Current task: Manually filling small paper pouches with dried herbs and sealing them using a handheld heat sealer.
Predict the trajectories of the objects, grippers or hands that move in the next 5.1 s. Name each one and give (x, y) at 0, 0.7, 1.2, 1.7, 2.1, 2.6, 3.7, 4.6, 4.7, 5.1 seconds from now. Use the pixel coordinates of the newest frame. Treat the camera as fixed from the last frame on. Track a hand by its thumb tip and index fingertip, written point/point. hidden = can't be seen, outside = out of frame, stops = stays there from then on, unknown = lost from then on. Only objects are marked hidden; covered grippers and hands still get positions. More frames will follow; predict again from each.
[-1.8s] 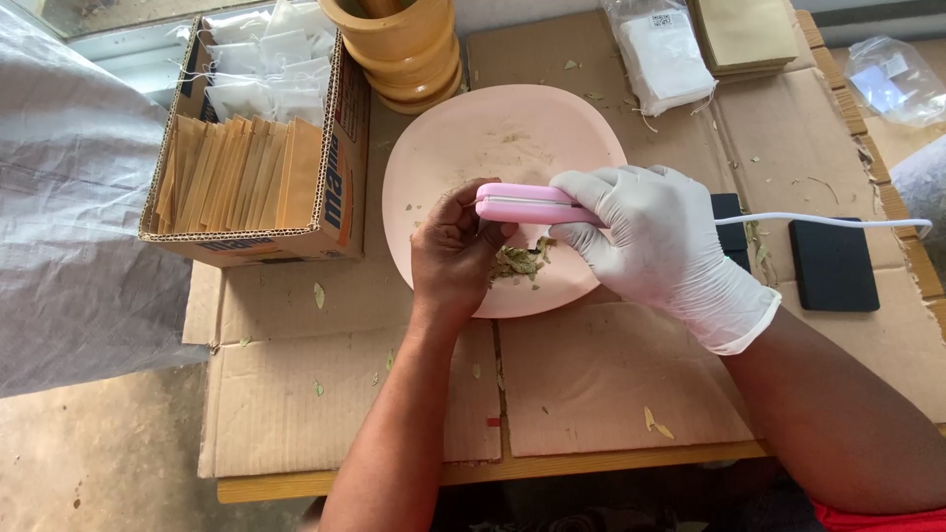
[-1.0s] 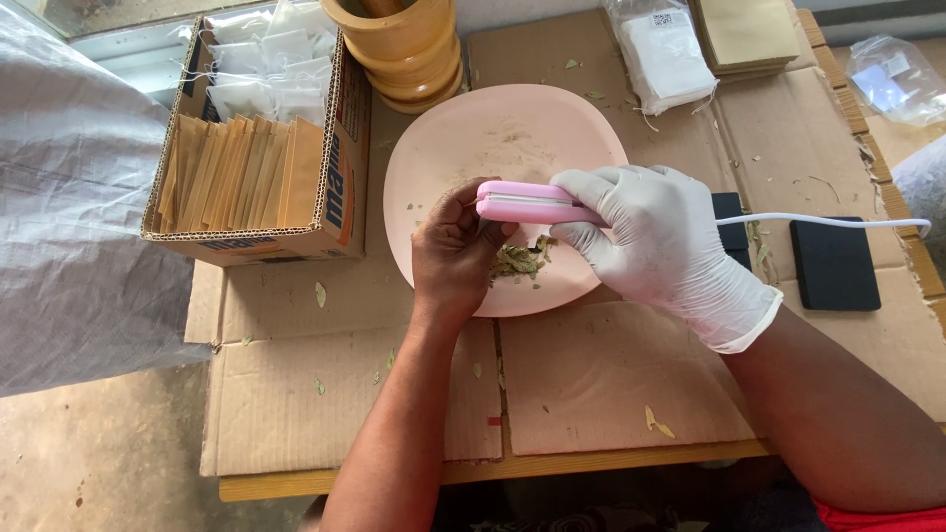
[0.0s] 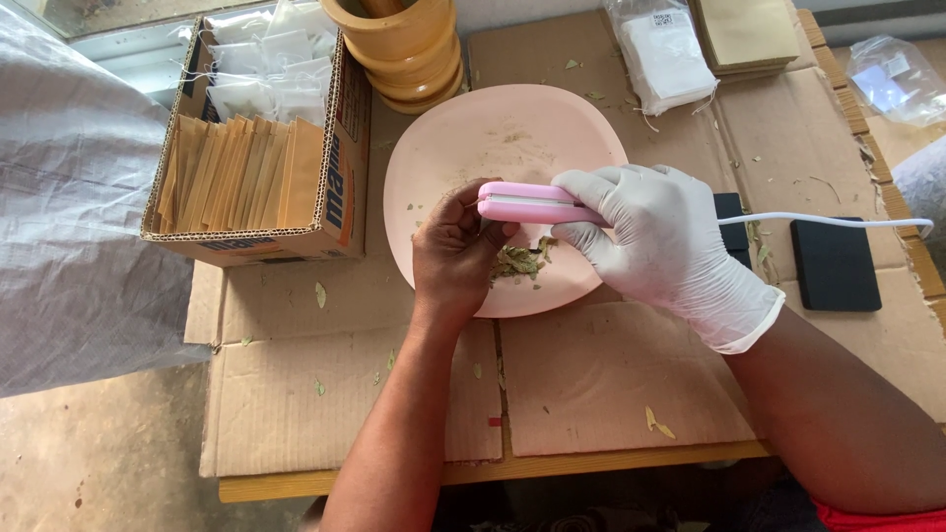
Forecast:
left hand: (515, 227)/(495, 184) (516, 226)/(496, 183) (518, 228)/(501, 186) (527, 232)/(510, 191) (531, 244)/(512, 197) (520, 232)/(505, 189) (511, 217)/(513, 210) stops

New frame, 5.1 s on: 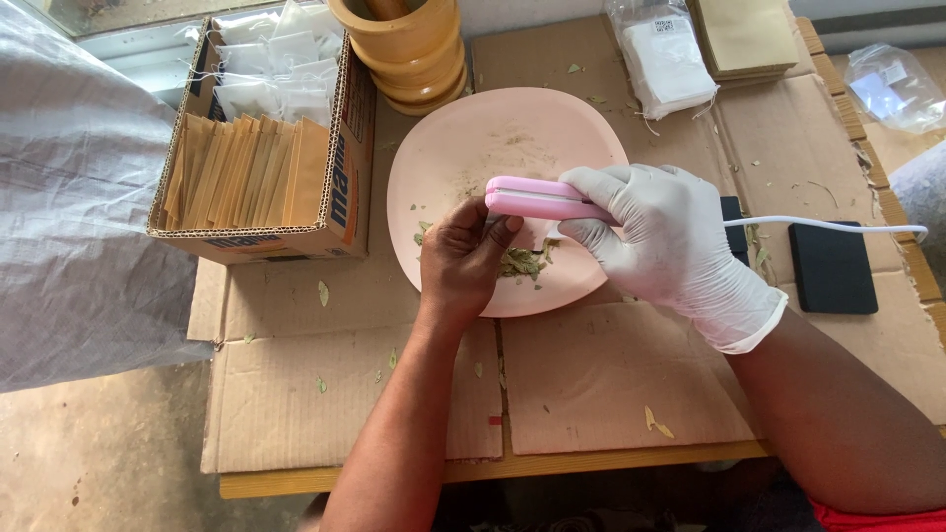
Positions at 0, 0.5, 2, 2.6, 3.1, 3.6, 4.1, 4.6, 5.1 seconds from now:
pink handheld heat sealer: (576, 204) (578, 208) (798, 172) stops
white herb-filled tea bag: (528, 231) (526, 236) (487, 318) (509, 331) (501, 327) stops
brown kraft paper pouch: (746, 31) (746, 31) (746, 31) (746, 31) (746, 31) (746, 31) (746, 31) (756, 21) (761, 19)
left hand: (512, 220)/(513, 206) (513, 218)/(514, 207) (479, 318)/(482, 316) (485, 331)/(483, 322) (473, 323)/(462, 297) (473, 315)/(462, 291) (470, 306)/(459, 285) (467, 304)/(451, 283) (458, 303)/(446, 281)
right hand: (562, 212)/(564, 189) (560, 221)/(563, 190) (716, 205)/(706, 166) (529, 302)/(512, 291) (530, 294)/(520, 273) (736, 107)/(723, 92) (735, 84)/(750, 72) (745, 82)/(738, 81) (781, 69)/(770, 82)

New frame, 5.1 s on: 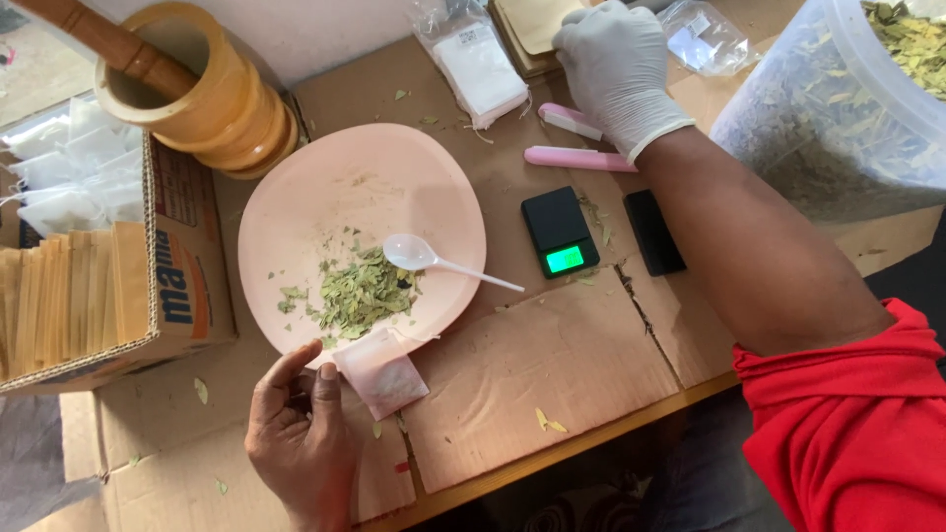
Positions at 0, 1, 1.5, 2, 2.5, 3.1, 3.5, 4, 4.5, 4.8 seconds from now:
brown kraft paper pouch: (541, 18) (191, 377) (202, 357) (218, 319) (220, 348) (229, 344) (223, 338) (200, 300) (220, 293) (221, 289)
left hand: (328, 367)/(310, 348) (275, 324)/(225, 280) (267, 293)/(250, 274) (266, 266)/(267, 241) (263, 285)/(260, 263) (266, 284)/(262, 257) (286, 274)/(236, 248) (266, 257)/(255, 249) (263, 268)/(276, 249) (254, 273)/(279, 246)
right hand: (587, 52)/(583, 66) (311, 282)/(297, 259) (290, 295)/(255, 271) (304, 286)/(274, 260) (302, 298)/(269, 288) (307, 297)/(267, 288) (302, 286)/(270, 279) (295, 249)/(261, 244) (295, 241)/(273, 237) (293, 243)/(274, 227)

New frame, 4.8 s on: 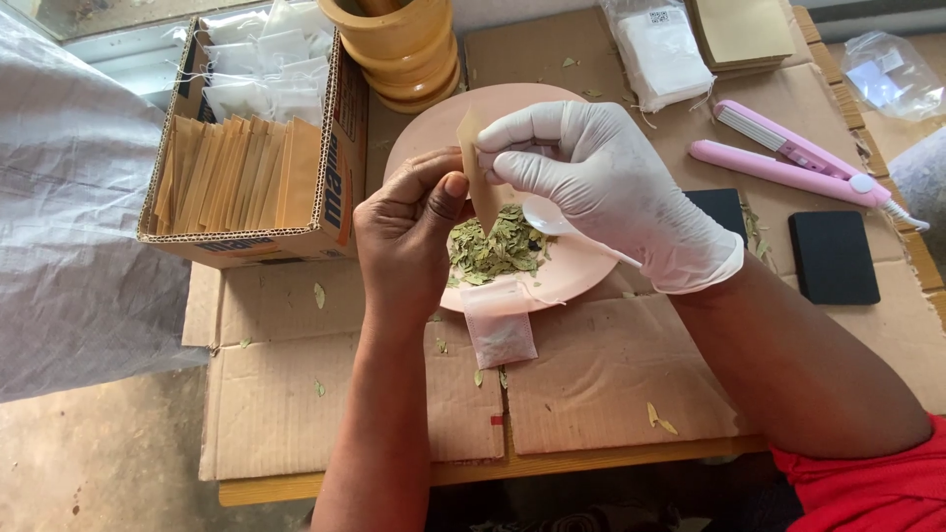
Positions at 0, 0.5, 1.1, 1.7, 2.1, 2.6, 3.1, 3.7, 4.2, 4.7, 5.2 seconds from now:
left hand: (458, 178)/(473, 163) (460, 181)/(472, 165) (460, 183)/(471, 168) (459, 181)/(466, 168) (460, 180)/(467, 167) (462, 180)/(468, 185) (481, 186)/(476, 178) (477, 189)/(476, 184) (476, 192)/(474, 183) (486, 191)/(471, 178) (493, 190)/(455, 145)
right hand: (493, 162)/(476, 143) (493, 182)/(472, 147) (482, 202)/(464, 177) (476, 203)/(462, 151) (475, 194)/(457, 159) (481, 193)/(457, 160) (480, 191)/(462, 153) (479, 198)/(459, 154) (481, 180)/(460, 158) (481, 177)/(453, 159) (485, 167)/(455, 158)

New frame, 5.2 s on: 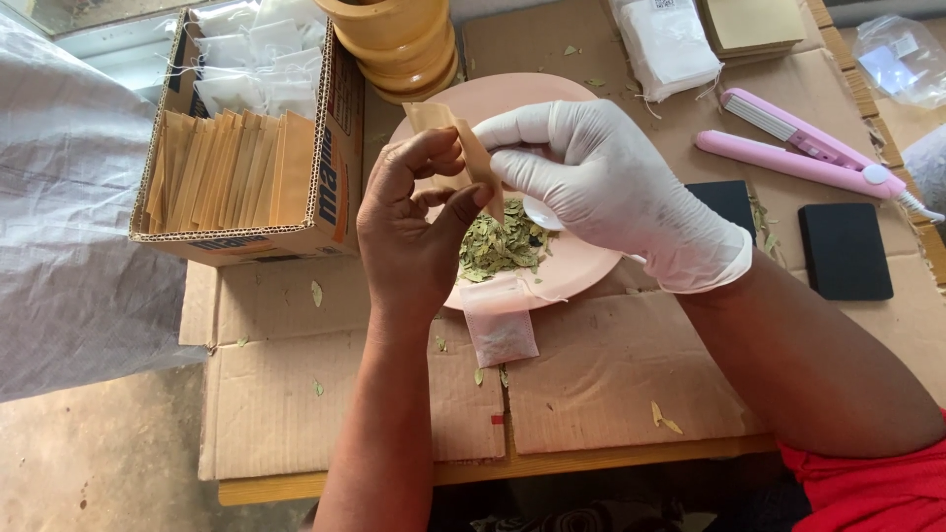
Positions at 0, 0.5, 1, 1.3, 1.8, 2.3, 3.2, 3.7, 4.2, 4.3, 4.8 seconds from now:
brown kraft paper pouch: (464, 149) (461, 145) (463, 149) (464, 152) (460, 160) (472, 150) (460, 132) (486, 143) (492, 117) stops
left hand: (490, 185)/(451, 139) (511, 202)/(460, 130) (513, 205)/(458, 128) (523, 208)/(434, 109) (526, 204)/(438, 113) (524, 220)/(414, 106) (510, 192)/(464, 140) (506, 191)/(471, 146) (494, 197)/(464, 154) (497, 199)/(465, 157) (494, 194)/(468, 161)
right hand: (482, 162)/(450, 152) (486, 150)/(446, 144) (496, 154)/(464, 142) (495, 145)/(474, 138) (483, 172)/(454, 152) (510, 148)/(486, 80) (503, 147)/(486, 83) (497, 144)/(486, 92) (488, 162)/(481, 109) (488, 167)/(480, 112) (487, 171)/(476, 118)

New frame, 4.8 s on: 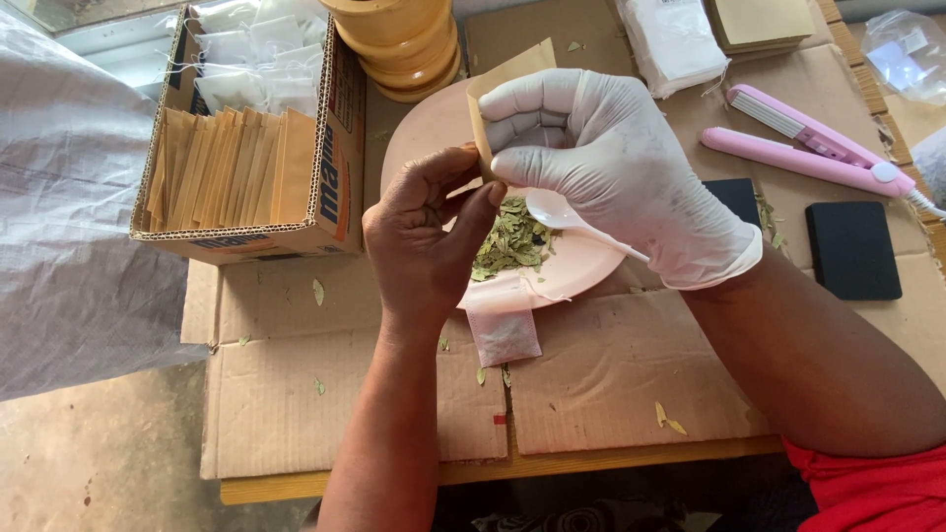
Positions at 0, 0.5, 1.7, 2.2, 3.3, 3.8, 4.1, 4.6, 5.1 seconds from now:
left hand: (497, 192)/(471, 159) (493, 188)/(480, 159) (464, 182)/(472, 169) (467, 185)/(472, 176) (477, 188)/(471, 177) (469, 188)/(473, 175) (474, 192)/(471, 178) stops
right hand: (490, 169)/(479, 115) (488, 171)/(477, 118) (489, 167)/(474, 120) (487, 175)/(471, 128) (486, 177)/(468, 132) (489, 177)/(468, 133) (486, 184)/(468, 139) (484, 194)/(465, 145) (482, 204)/(465, 151)

